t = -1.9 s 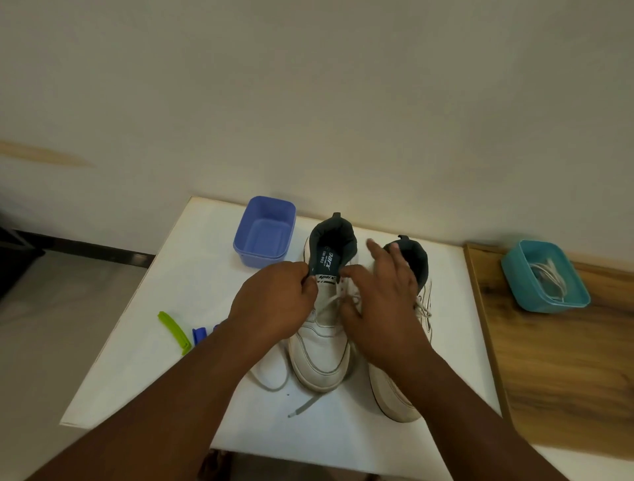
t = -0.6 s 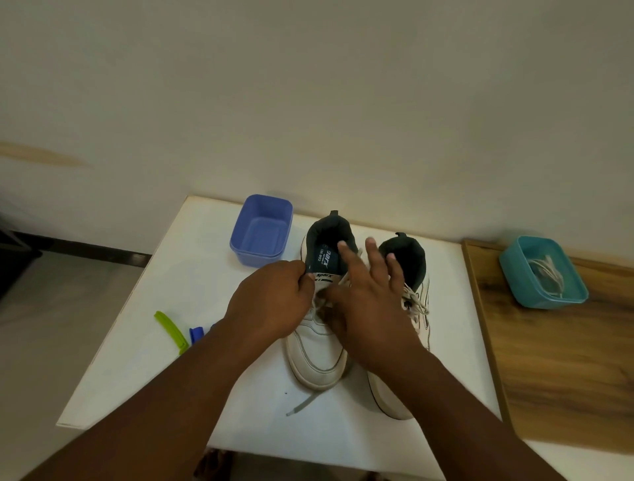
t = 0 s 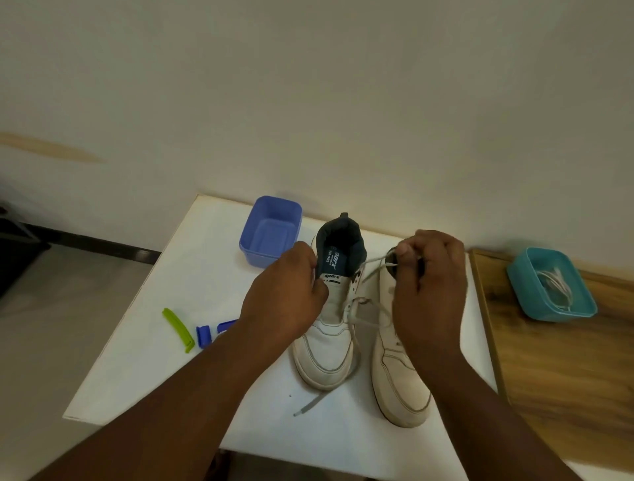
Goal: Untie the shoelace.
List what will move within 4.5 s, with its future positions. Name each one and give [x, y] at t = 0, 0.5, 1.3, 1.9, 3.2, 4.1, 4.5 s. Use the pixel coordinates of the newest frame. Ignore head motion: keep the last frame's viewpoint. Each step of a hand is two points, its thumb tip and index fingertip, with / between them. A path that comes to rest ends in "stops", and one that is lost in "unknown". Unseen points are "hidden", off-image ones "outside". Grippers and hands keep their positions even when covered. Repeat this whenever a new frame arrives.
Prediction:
white shoelace: [369, 283] [347, 268] [343, 293] [334, 294] [339, 284] [329, 254] [378, 312]
left hand: [323, 274]/[313, 262] [314, 230]/[338, 230] [328, 263]/[349, 251] [318, 261]/[341, 255] [333, 267]/[346, 264] [303, 210]/[322, 217] [338, 260]/[354, 214]
right hand: [409, 250]/[402, 251] [370, 256]/[384, 221] [364, 306]/[352, 303] [349, 308]/[357, 309] [352, 305]/[353, 312] [336, 306]/[331, 310] [405, 239]/[384, 244]

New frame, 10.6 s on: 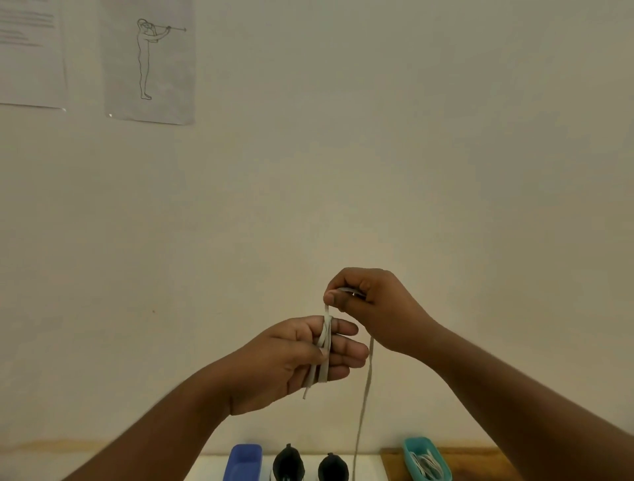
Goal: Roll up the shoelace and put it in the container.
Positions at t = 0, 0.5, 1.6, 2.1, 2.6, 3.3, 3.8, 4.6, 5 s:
white shoelace: [326, 337] [300, 308] [293, 324] [319, 355] [311, 345] [312, 342] [318, 344] [312, 350] [312, 355]
left hand: [320, 355]/[353, 335] [296, 306]/[322, 278] [286, 331]/[311, 300] [311, 366]/[351, 346] [307, 351]/[338, 324] [310, 348]/[332, 316] [316, 345]/[341, 315] [310, 360]/[318, 359] [299, 361]/[308, 367]
right hand: [330, 293]/[329, 301] [312, 374]/[309, 383] [310, 387]/[318, 400] [325, 307]/[319, 317] [335, 365]/[320, 374] [311, 365]/[308, 350] [323, 367]/[316, 363] [332, 360]/[323, 376] [323, 376]/[313, 374]

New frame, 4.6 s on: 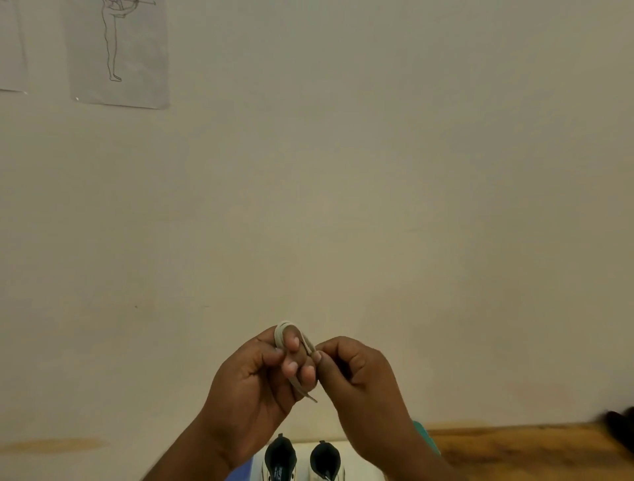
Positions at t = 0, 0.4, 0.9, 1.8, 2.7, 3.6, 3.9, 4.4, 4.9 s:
white shoelace: [294, 342] [294, 347] [294, 354] [310, 362] [310, 365] [292, 376] [287, 387] [263, 366] [231, 411]
left hand: [292, 353]/[299, 352] [281, 355]/[290, 360] [283, 367]/[298, 376] [307, 361]/[323, 373] [291, 399]/[304, 397] [283, 382]/[299, 374] [273, 389]/[289, 391] [237, 369]/[254, 373] [214, 410]/[226, 417]
right hand: [315, 352]/[307, 368] [306, 369]/[296, 367] [305, 371]/[294, 380] [331, 353]/[321, 365] [332, 357]/[319, 372] [307, 376]/[299, 389] [304, 384]/[297, 399] [284, 366]/[277, 372] [244, 405]/[240, 410]

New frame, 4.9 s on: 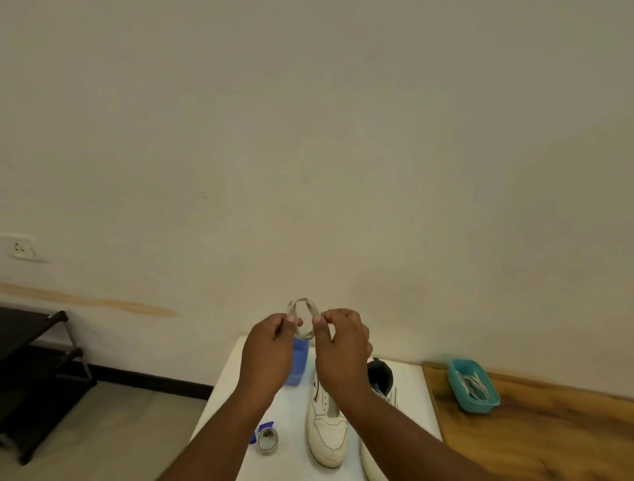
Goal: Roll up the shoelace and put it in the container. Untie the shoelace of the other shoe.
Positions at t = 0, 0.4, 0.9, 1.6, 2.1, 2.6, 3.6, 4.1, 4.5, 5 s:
white shoelace: [304, 318] [290, 339] [289, 352] [285, 360] [279, 356] [283, 359] stops
white shoelace: hidden hidden hidden hidden hidden [383, 411] [383, 411] [379, 407] [393, 401] [386, 412]
left hand: [290, 315]/[302, 324] [277, 342]/[280, 354] [280, 344]/[279, 342] [270, 351]/[274, 357] [274, 350]/[278, 354] [278, 341]/[270, 335] [375, 402]/[376, 375] [372, 397]/[369, 371] [384, 405]/[382, 382] [382, 394]/[379, 398]
right hand: [321, 316]/[315, 320] [303, 333]/[306, 340] [295, 353]/[304, 344] [297, 352]/[299, 344] [285, 357]/[284, 361] [309, 350]/[305, 340] [397, 405]/[400, 395] [384, 388]/[381, 386] [427, 365]/[424, 368] [392, 408]/[382, 393]

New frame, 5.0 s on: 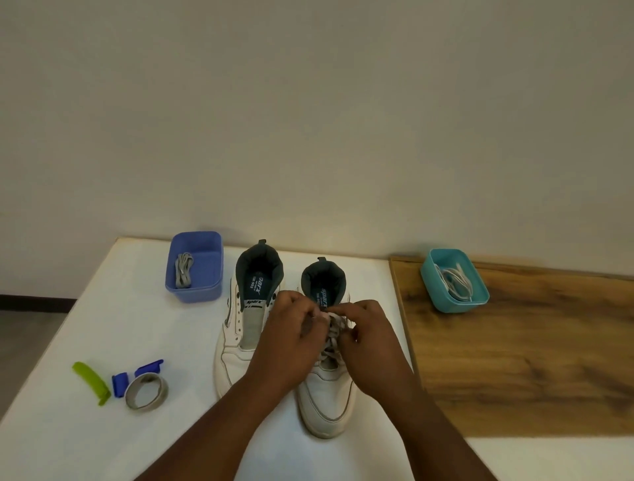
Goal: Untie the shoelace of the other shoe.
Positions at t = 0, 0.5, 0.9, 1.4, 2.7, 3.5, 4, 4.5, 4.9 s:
white shoelace: [333, 332] [327, 331] [329, 329] [320, 357] [336, 339] [324, 343] [310, 344] [316, 348] [312, 349]
white sneaker with dark green lining: [326, 351] [326, 351] [326, 351] [318, 367] [316, 361] [314, 361] stops
left hand: [325, 311]/[321, 318] [284, 294]/[290, 273] [330, 327]/[313, 307] [322, 327]/[313, 308] [310, 327]/[314, 318] [315, 322]/[320, 304] [253, 278]/[264, 298] [305, 327]/[313, 315] [291, 317]/[300, 318]
right hand: [342, 327]/[328, 308] [369, 304]/[364, 276] [346, 325]/[342, 305] [323, 318]/[327, 316] [415, 300]/[404, 305] [347, 315]/[330, 308] [332, 315]/[329, 306] [335, 327]/[320, 323] [351, 322]/[338, 330]

